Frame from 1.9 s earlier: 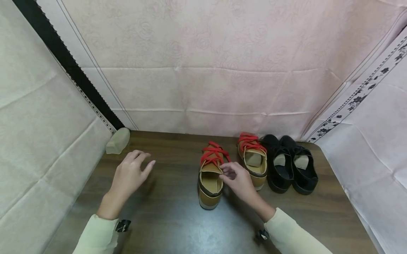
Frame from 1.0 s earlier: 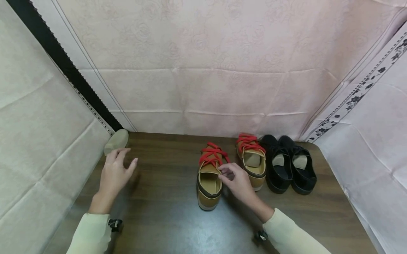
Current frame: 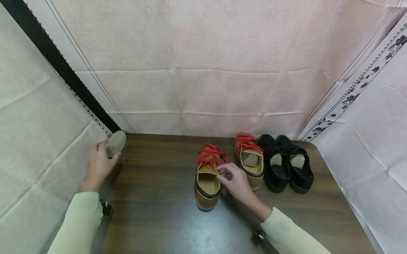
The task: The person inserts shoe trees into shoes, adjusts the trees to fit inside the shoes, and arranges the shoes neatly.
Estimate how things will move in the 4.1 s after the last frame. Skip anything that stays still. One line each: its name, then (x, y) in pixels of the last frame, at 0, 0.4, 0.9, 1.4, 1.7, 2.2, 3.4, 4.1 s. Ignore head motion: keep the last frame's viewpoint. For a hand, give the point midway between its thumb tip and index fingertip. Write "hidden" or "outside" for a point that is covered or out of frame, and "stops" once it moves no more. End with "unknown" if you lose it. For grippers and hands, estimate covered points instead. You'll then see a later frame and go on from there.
beige foam shoe tree: (116, 143) (115, 143) (114, 143) (115, 143) (116, 143) (116, 143) (129, 146) (144, 149)
left hand: (111, 147) (109, 150) (107, 148) (108, 147) (109, 148) (111, 148) (122, 151) (136, 153)

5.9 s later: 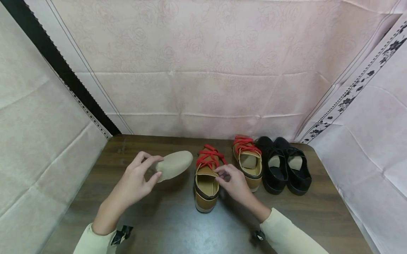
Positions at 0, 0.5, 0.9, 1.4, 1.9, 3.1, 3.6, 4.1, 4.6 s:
beige foam shoe tree: (173, 165) (176, 173) (180, 180) (185, 185) (190, 185) (199, 184) (203, 185) stops
left hand: (161, 167) (165, 168) (167, 171) (175, 174) (183, 173) (194, 174) (199, 178) (203, 181) (205, 181)

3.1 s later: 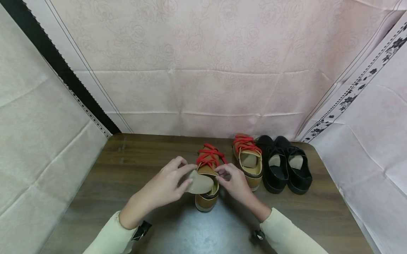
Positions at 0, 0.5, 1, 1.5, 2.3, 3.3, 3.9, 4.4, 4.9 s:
beige foam shoe tree: (198, 183) (203, 184) (204, 185) (205, 185) (204, 186) (207, 186) stops
left hand: (194, 174) (199, 178) (203, 180) (205, 180) (203, 181) (208, 181) stops

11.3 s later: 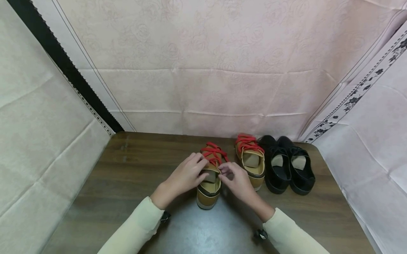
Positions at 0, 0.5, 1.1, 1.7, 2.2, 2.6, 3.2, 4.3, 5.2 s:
beige foam shoe tree: (211, 176) (211, 176) (211, 176) (211, 176) (209, 175) (209, 173) (211, 169) (219, 162) hidden
tan shoe with red laces: (210, 176) (210, 175) (210, 175) (210, 175) (210, 175) (210, 173) (211, 169) (219, 163) hidden
left hand: (207, 171) (208, 176) (210, 188) (210, 195) (211, 196) (210, 192) (212, 186) (221, 179) unknown
right hand: (217, 173) (219, 173) (226, 173) (236, 174) (245, 175) (249, 175) (253, 173) (252, 171) unknown

